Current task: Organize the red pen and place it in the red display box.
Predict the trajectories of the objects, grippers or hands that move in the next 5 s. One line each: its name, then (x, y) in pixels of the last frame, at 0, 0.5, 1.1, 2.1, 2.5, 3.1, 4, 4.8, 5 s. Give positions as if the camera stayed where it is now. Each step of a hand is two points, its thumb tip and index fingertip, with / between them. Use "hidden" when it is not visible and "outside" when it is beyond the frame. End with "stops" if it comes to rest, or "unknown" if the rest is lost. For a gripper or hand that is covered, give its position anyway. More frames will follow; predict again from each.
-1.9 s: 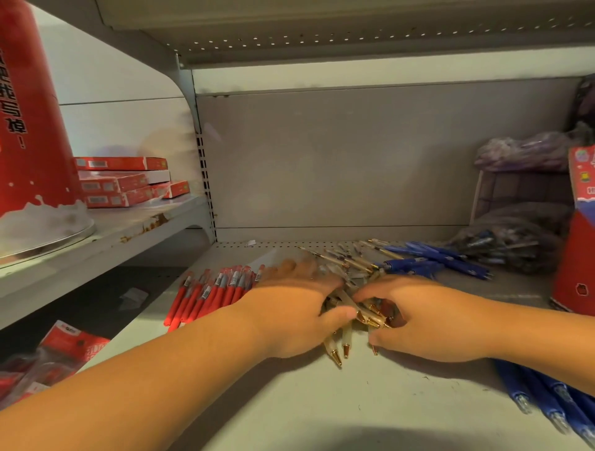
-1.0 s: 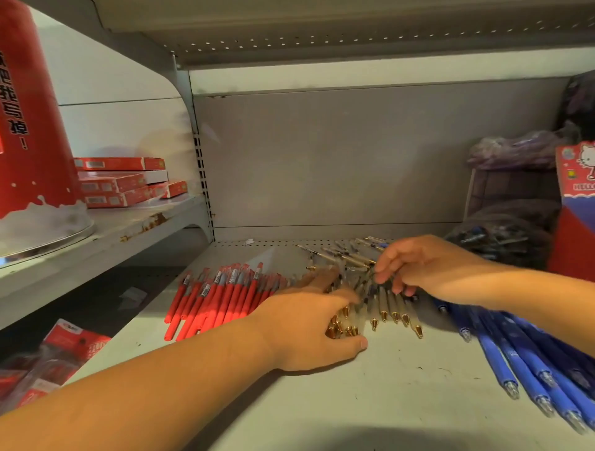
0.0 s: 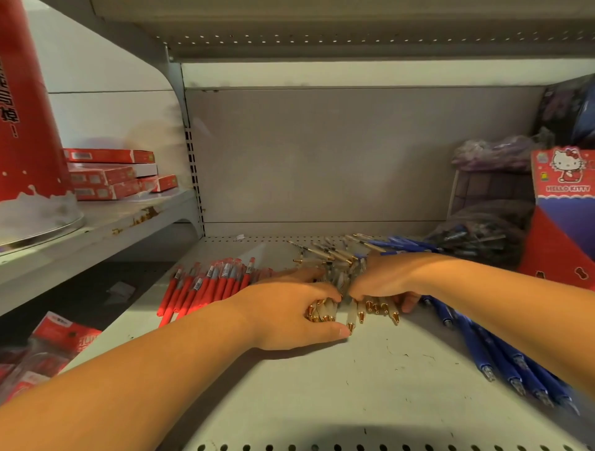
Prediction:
pile of cream pens with gold tips: (342, 298) (335, 302) (340, 302) (332, 297) hidden hidden (318, 318) (326, 279) (328, 278)
bunch of cream pens: (330, 252) (330, 252) (330, 252) (311, 246) hidden hidden (386, 296) hidden hidden
left hand: (349, 329)/(346, 294) (360, 338)/(351, 275) (374, 326)/(363, 278) (353, 322)/(353, 282) unknown
right hand: (351, 296)/(361, 296) (338, 299)/(333, 282) (342, 294)/(341, 271) (303, 257)/(311, 234) unknown

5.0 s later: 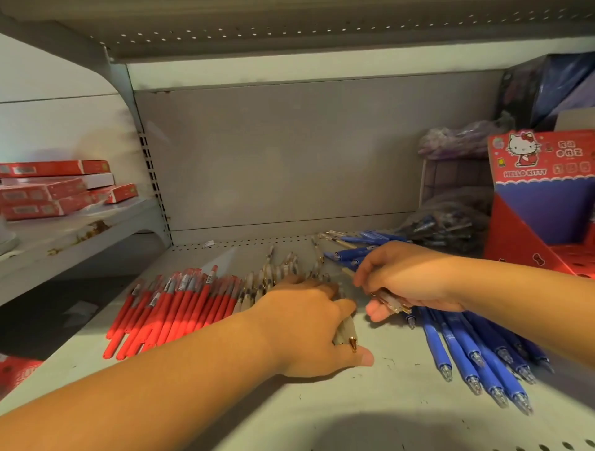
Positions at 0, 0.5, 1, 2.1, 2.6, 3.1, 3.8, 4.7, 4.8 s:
pile of cream pens with gold tips: (288, 284) (291, 279) (326, 312) (293, 314) stops
cream pen with gold tip: (381, 296) (354, 255) (353, 312) hidden hidden hidden hidden hidden hidden
handful of cream pens: hidden hidden hidden (279, 266) (281, 264) (287, 271) (282, 238) (274, 189) (275, 189)
cream pen with gold tip: hidden hidden hidden hidden hidden (323, 240) (311, 238) (307, 193) (303, 189)
left hand: (376, 358)/(350, 305) (364, 327)/(332, 313) (360, 344)/(332, 318) (296, 263)/(276, 258) (297, 263)/(288, 265) (309, 264)/(291, 259) (287, 224)/(286, 232) (276, 160)/(286, 174) (283, 153)/(290, 174)
right hand: (368, 288)/(352, 287) (340, 258)/(340, 266) (339, 299)/(340, 299) (309, 260)/(313, 253) (307, 264)/(314, 268) (317, 214)/(318, 219) (304, 235)/(309, 240) (298, 176)/(290, 175) (297, 168)/(291, 166)

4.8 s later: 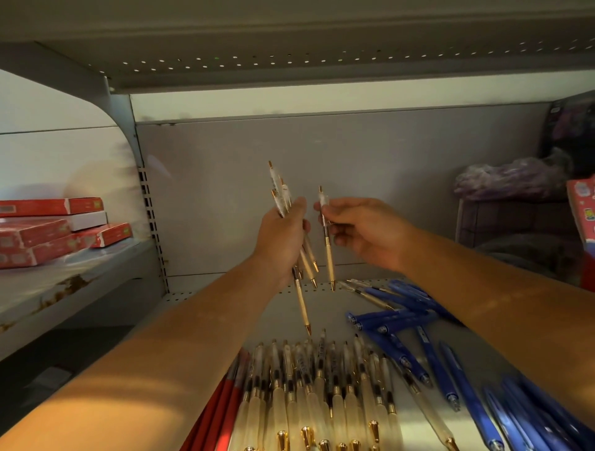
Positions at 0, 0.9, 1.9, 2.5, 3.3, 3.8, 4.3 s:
handful of cream pens: (293, 237) (295, 238) (305, 246) (283, 348) (285, 370) (253, 370) (249, 408)
cream pen with gold tip: (370, 297) (358, 292) (359, 240) (363, 350) (350, 408) (368, 423) (388, 439)
left hand: (303, 195)/(311, 219) (305, 210)/(304, 218) (330, 223)/(326, 233) (302, 310)/(276, 260) (285, 300)/(273, 292) (268, 338)/(278, 346) (264, 341)/(279, 331)
right hand: (321, 213)/(312, 210) (369, 300)/(373, 297) (362, 245)/(365, 256) (342, 339)/(337, 321) (316, 337)/(299, 312) (275, 351)/(283, 329) (290, 352)/(282, 359)

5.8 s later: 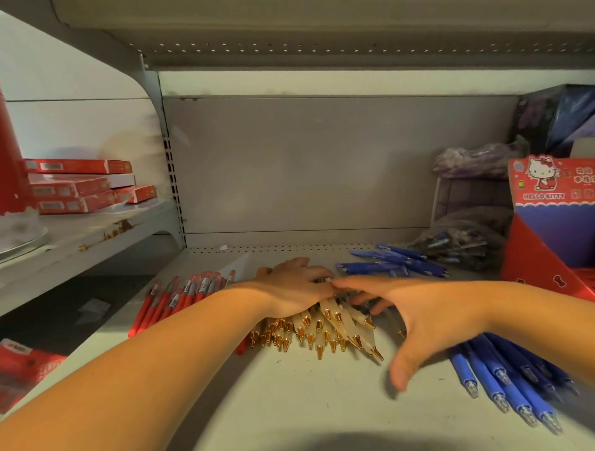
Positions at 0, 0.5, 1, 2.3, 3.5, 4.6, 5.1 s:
pile of cream pens with gold tips: (311, 324) (304, 324) (314, 326) (319, 329) (319, 331) (334, 325) (334, 325)
small bunch of blue pens: (367, 268) (367, 268) (367, 268) (367, 268) (367, 268) (384, 261) (370, 248)
left hand: (341, 279)/(338, 270) (337, 276)/(332, 262) (350, 285)/(345, 286) (351, 298)/(355, 295) (363, 311)/(359, 293) (374, 272)/(375, 260) (352, 254)/(353, 257)
right hand: (386, 386)/(327, 280) (314, 342)/(308, 275) (368, 332)/(345, 315) (376, 302)/(367, 310) (367, 306)/(364, 306) (403, 254)/(400, 254) (387, 266)/(398, 258)

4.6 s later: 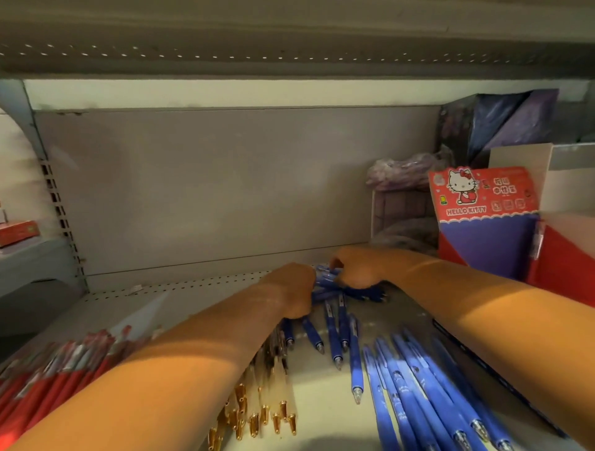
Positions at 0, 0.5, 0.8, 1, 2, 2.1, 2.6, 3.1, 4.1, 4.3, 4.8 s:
small bunch of blue pens: (318, 290) (298, 278) (283, 260) (280, 242) (314, 373) (322, 377) (338, 394) (340, 406) (313, 379) (313, 381) (304, 390)
bunch of blue pens: (351, 284) (340, 283) (324, 281) (326, 267) (378, 352) (381, 365) (390, 374) (383, 376) (349, 362) (341, 362) (332, 366)
left hand: (307, 305)/(309, 289) (281, 286)/(280, 292) (284, 272)/(286, 277) (294, 253)/(293, 253) (320, 330)/(311, 339) (321, 340)/(304, 344) (313, 316)/(315, 322) (331, 354)/(320, 353) (297, 314)/(292, 314) (295, 315)/(296, 322) (286, 313)/(286, 323)
right hand: (338, 280)/(338, 278) (325, 293)/(334, 284) (317, 293)/(325, 285) (318, 274)/(325, 271) (333, 334)/(332, 338) (330, 351)/(334, 355) (330, 356)/(331, 353) (332, 351)/(342, 361) (311, 331)/(334, 353) (297, 343)/(319, 364) (304, 334)/(317, 326)

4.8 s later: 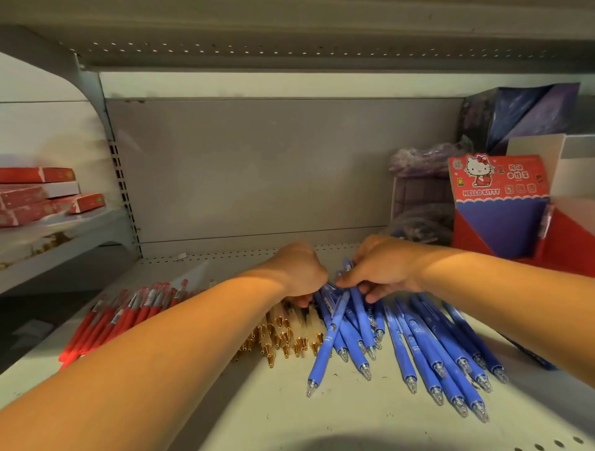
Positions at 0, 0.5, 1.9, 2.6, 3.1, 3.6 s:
small bunch of blue pens: (335, 330) (341, 331) (348, 327) (340, 331) (352, 346) (338, 286)
bunch of blue pens: (361, 307) (360, 306) (366, 300) (365, 322) (372, 318) (383, 316)
pile of blue pens: (444, 352) (444, 352) (446, 329) (376, 311) (382, 308) (392, 313)
left hand: (318, 274)/(317, 282) (337, 300)/(331, 291) (361, 304)/(347, 301) (344, 278)/(356, 270) (403, 344)/(397, 293) (426, 351)/(398, 292)
right hand: (335, 288)/(346, 284) (350, 279)/(356, 287) (423, 332)/(433, 330) (350, 286)/(355, 300) (394, 298)/(373, 304) (390, 290)/(380, 305)

